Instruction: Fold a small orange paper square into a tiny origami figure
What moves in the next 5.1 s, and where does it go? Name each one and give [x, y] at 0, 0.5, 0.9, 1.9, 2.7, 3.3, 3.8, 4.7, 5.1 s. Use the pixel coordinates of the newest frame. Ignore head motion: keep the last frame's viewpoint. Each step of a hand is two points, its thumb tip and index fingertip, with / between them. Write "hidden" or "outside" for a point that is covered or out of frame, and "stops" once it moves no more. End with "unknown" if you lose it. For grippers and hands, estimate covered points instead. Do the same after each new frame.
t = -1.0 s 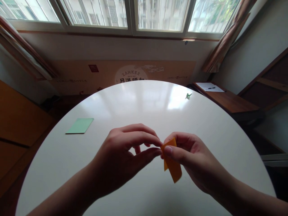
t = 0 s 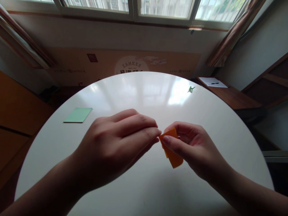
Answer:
folded orange paper: [171, 148] [171, 148] [171, 148] [171, 148] [170, 149] [172, 146] [172, 143] [166, 141] [165, 134]
left hand: [154, 138]/[162, 137] [152, 139]/[161, 140] [153, 139]/[161, 140] [154, 139]/[162, 138] [156, 139]/[160, 137] [156, 136]/[157, 137] [164, 136]/[164, 139] [161, 131]/[159, 136] [158, 128]/[157, 129]
right hand: [157, 142]/[162, 145] [156, 143]/[161, 145] [156, 145]/[161, 145] [158, 143]/[162, 144] [159, 145]/[162, 144] [162, 142]/[164, 142] [161, 139]/[165, 140] [170, 127]/[171, 131] [160, 131]/[159, 127]

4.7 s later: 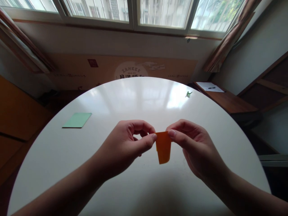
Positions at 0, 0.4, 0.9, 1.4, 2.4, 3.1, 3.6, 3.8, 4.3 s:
folded orange paper: [163, 146] [163, 139] [163, 135] [163, 136] [157, 136] [158, 125] [170, 117] [160, 130] [158, 146]
left hand: [159, 137]/[157, 142] [156, 133]/[155, 135] [158, 127]/[154, 131] [158, 128]/[155, 131] [151, 126]/[149, 128] [148, 120]/[146, 122] [159, 141]/[159, 134] [156, 127]/[155, 123] [163, 136]/[158, 144]
right hand: [167, 132]/[168, 136] [158, 136]/[157, 133] [160, 131]/[158, 129] [165, 127]/[162, 127] [158, 136]/[156, 136] [155, 140]/[152, 132] [175, 118]/[174, 119] [164, 131]/[164, 132] [167, 135]/[162, 120]

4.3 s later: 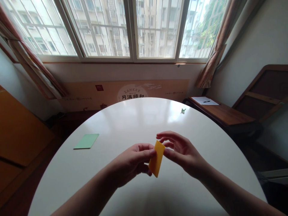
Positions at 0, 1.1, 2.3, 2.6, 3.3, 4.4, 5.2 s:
folded orange paper: [156, 159] [165, 157] [165, 163] [165, 165] [165, 166] [166, 165] [167, 161]
left hand: [159, 150]/[157, 158] [163, 155]/[160, 160] [153, 151]/[157, 150] [154, 154]/[157, 152] [155, 158]/[159, 156] [155, 159]/[160, 156] [160, 154]/[160, 157]
right hand: [162, 150]/[158, 138] [160, 147]/[162, 153] [160, 153]/[161, 158] [158, 157]/[159, 161] [157, 161]/[158, 161] [156, 160]/[158, 161] [158, 154]/[160, 159]

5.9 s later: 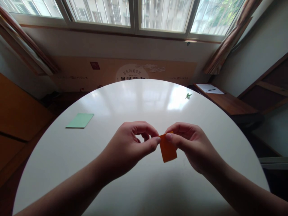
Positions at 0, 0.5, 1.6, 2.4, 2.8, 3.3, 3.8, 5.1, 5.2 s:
folded orange paper: [168, 148] [165, 145] [165, 144] [164, 144] [163, 144] [163, 144] [169, 147] [169, 151] [169, 151]
left hand: [161, 139]/[160, 143] [158, 137]/[158, 141] [159, 138]/[157, 141] [158, 137]/[157, 140] [158, 136]/[156, 140] [157, 136]/[156, 140] [154, 138]/[158, 135] [157, 142]/[164, 142] [158, 142]/[164, 141]
right hand: [163, 136]/[165, 138] [167, 134]/[166, 136] [166, 133]/[168, 134] [165, 133]/[167, 136] [164, 134]/[166, 137] [163, 134]/[160, 131] [162, 137]/[164, 142] [160, 141]/[162, 146] [160, 141]/[162, 145]

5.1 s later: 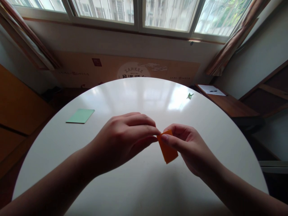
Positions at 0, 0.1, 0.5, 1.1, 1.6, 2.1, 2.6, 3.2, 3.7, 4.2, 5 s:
folded orange paper: [168, 147] [168, 147] [169, 147] [169, 147] [171, 143] [168, 142] [165, 137] [162, 143] [145, 112] [161, 133] [168, 142]
left hand: [157, 138]/[163, 138] [157, 138]/[163, 138] [157, 139]/[163, 137] [158, 139]/[165, 137] [159, 133]/[159, 136] [160, 134]/[160, 139] [159, 130]/[158, 134] [158, 132]/[157, 138] [138, 105]/[134, 107] [156, 125]/[155, 132] [166, 138]/[163, 145]
right hand: [159, 138]/[161, 142] [159, 137]/[161, 142] [160, 136]/[162, 142] [159, 137]/[160, 142] [162, 132]/[162, 139] [165, 130]/[166, 133] [166, 127]/[166, 130] [157, 135]/[158, 140] [164, 125]/[163, 124] [163, 135]/[164, 134] [167, 132]/[165, 136]

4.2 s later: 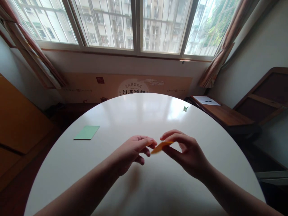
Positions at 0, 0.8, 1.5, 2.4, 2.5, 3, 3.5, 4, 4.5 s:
folded orange paper: [162, 146] [168, 154] [167, 155] [165, 155] [164, 154] [163, 150] [165, 150] [165, 153] [153, 156]
left hand: [158, 139]/[156, 145] [166, 151]/[164, 157] [163, 147]/[162, 153] [161, 144]/[161, 150] [160, 144]/[160, 148] [158, 142]/[158, 146] [160, 145]/[159, 147] [160, 144]/[160, 148] [149, 146]/[146, 152]
right hand: [163, 148]/[164, 147] [166, 145]/[165, 149] [164, 145]/[163, 150] [164, 143]/[163, 147] [165, 143]/[163, 146] [163, 143]/[160, 139] [162, 144]/[160, 147] [161, 143]/[161, 147] [157, 152]/[150, 151]

